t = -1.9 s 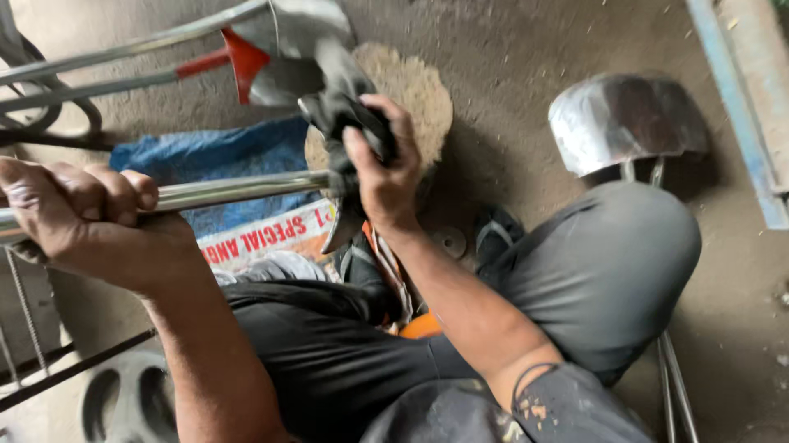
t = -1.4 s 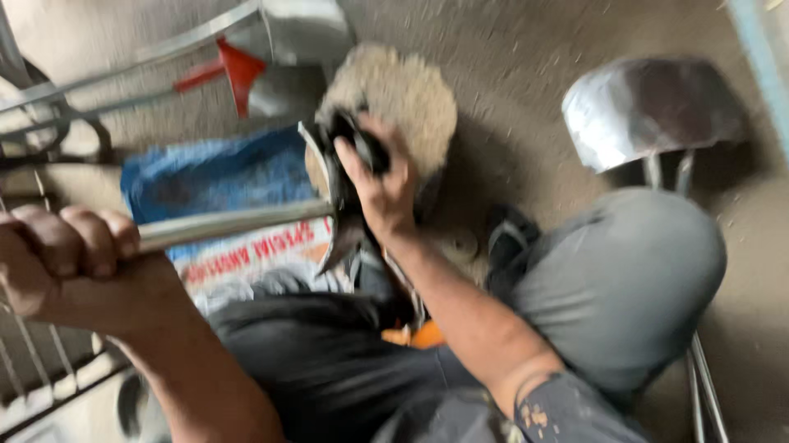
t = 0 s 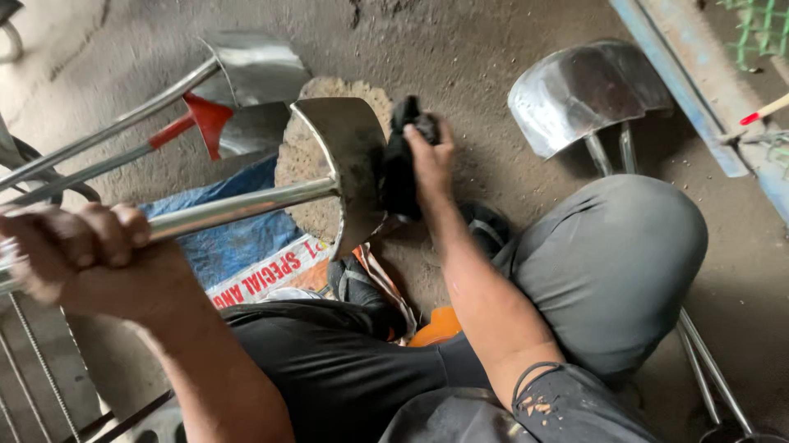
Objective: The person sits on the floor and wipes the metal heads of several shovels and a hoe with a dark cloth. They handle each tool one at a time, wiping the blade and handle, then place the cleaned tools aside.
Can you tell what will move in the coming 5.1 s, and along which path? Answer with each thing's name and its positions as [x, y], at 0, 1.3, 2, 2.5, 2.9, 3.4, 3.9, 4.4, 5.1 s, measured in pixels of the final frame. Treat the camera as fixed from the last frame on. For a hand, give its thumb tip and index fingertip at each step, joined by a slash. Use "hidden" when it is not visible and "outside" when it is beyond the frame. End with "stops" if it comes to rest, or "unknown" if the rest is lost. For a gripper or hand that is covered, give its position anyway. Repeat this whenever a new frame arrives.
steel shovel with metal handle: [281, 197] [315, 190] [290, 169] [285, 183] [292, 166] [266, 175] [280, 165] [293, 202] [243, 206]
dark cloth: [402, 158] [388, 105] [367, 166] [384, 177] [382, 163] [335, 172] [399, 164] [417, 182] [340, 203]
left hand: outside/[60, 256] [102, 203]/[126, 203] [73, 208]/[91, 194] [75, 205]/[82, 199] [76, 196]/[86, 178] [82, 199]/[80, 187] [87, 195]/[102, 195] [124, 161]/[134, 152] [74, 171]/[112, 183]
right hand: [407, 125]/[420, 110] [384, 79]/[407, 70] [362, 174]/[372, 172] [372, 166]/[391, 158] [388, 156]/[396, 154] [332, 199]/[351, 189] [403, 152]/[414, 144] [434, 143]/[438, 138] [332, 231]/[330, 205]

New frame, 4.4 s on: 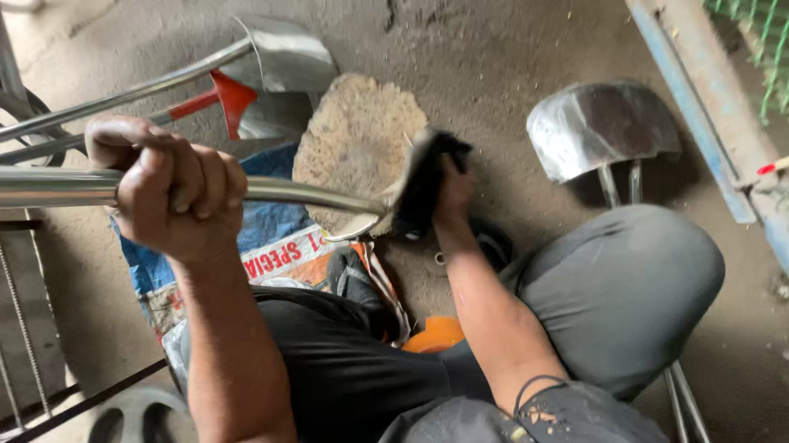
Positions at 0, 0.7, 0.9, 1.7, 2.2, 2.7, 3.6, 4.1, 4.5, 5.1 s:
steel shovel with metal handle: [320, 197] [275, 198] [270, 191] [254, 161] [252, 170] [252, 189] [255, 213] [251, 218] [265, 215] [269, 213]
dark cloth: [425, 182] [352, 197] [360, 191] [357, 133] [329, 109] [379, 215] [417, 118] [385, 189] [403, 173] [362, 209]
left hand: [147, 135]/[160, 126] [104, 145]/[137, 159] [84, 136]/[120, 154] [164, 111]/[149, 106] [169, 117]/[169, 117] [145, 122]/[143, 124] [154, 166]/[147, 167] [147, 174]/[150, 175] [151, 179]/[139, 177] [163, 173]/[162, 177]
right hand: [448, 145]/[451, 140] [342, 225]/[342, 198] [364, 198]/[356, 176] [356, 132]/[361, 117] [312, 132]/[322, 113] [357, 189]/[374, 173] [411, 132]/[415, 105] [360, 213]/[374, 193] [391, 184]/[406, 172] [366, 222]/[372, 203]

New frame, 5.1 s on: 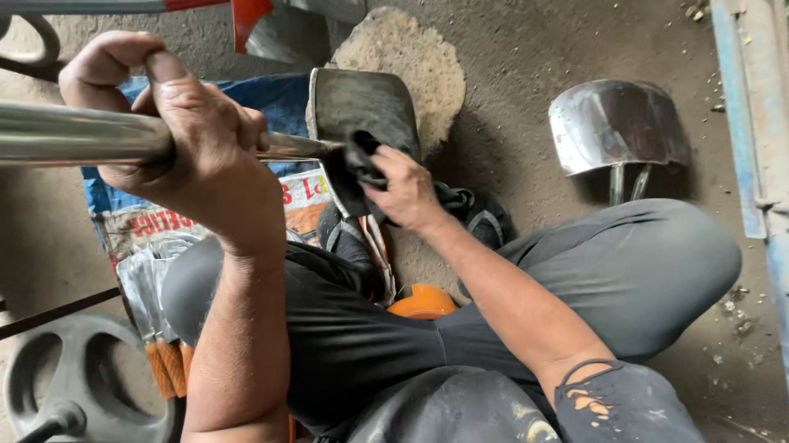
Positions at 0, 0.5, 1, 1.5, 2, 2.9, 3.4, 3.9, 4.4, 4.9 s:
steel shovel with metal handle: [296, 148] [310, 137] [314, 141] [298, 133] [304, 136] [324, 137] [317, 135] [306, 129] [300, 120] [372, 125]
dark cloth: [362, 166] [361, 158] [362, 149] [366, 148] [389, 133] [374, 140] [386, 139] [366, 157] [399, 146] [376, 151]
left hand: [165, 62]/[163, 67] [216, 65]/[196, 57] [219, 66]/[186, 54] [186, 71]/[149, 65] [188, 73]/[166, 82] [229, 87]/[199, 77] [227, 94]/[198, 78] [174, 72]/[162, 53] [118, 46]/[130, 24] [306, 100]/[302, 59]
right hand: [364, 181]/[375, 161] [352, 190]/[356, 168] [352, 159]/[361, 135] [353, 183]/[355, 163] [378, 164]/[378, 145] [345, 170]/[350, 148] [354, 182]/[346, 164] [379, 169]/[378, 149] [398, 155]/[408, 141] [375, 162]/[389, 145]

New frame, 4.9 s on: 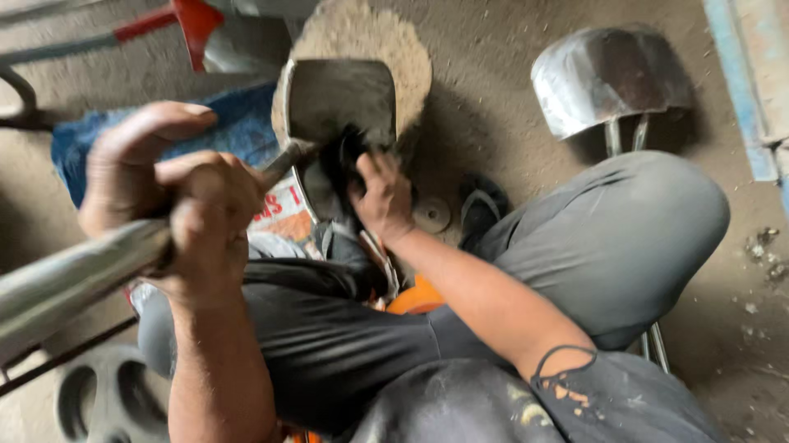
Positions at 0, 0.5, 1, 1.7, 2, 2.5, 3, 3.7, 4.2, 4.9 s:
steel shovel with metal handle: [279, 165] [246, 169] [263, 191] [263, 179] [261, 175] [326, 132] [307, 132] [248, 158] [255, 140] [250, 145]
dark cloth: [345, 166] [325, 115] [381, 101] [380, 99] [453, 82] [420, 54] [424, 137] [399, 260] [419, 39] [407, 63]
left hand: [197, 161]/[192, 120] [136, 132]/[147, 139] [195, 198]/[204, 206] [188, 192]/[199, 198] [151, 189]/[151, 177] [272, 124]/[283, 120] [242, 73]/[233, 63] [92, 99]/[111, 89] [84, 129]/[74, 125] [107, 103]/[104, 92]
right hand: [347, 177]/[356, 159] [300, 122]/[309, 112] [371, 84]/[379, 75] [381, 81]/[386, 74] [468, 30]/[475, 33] [422, 37]/[436, 31] [426, 126]/[435, 124] [393, 226]/[394, 218] [418, 33]/[432, 12] [393, 83]/[397, 72]

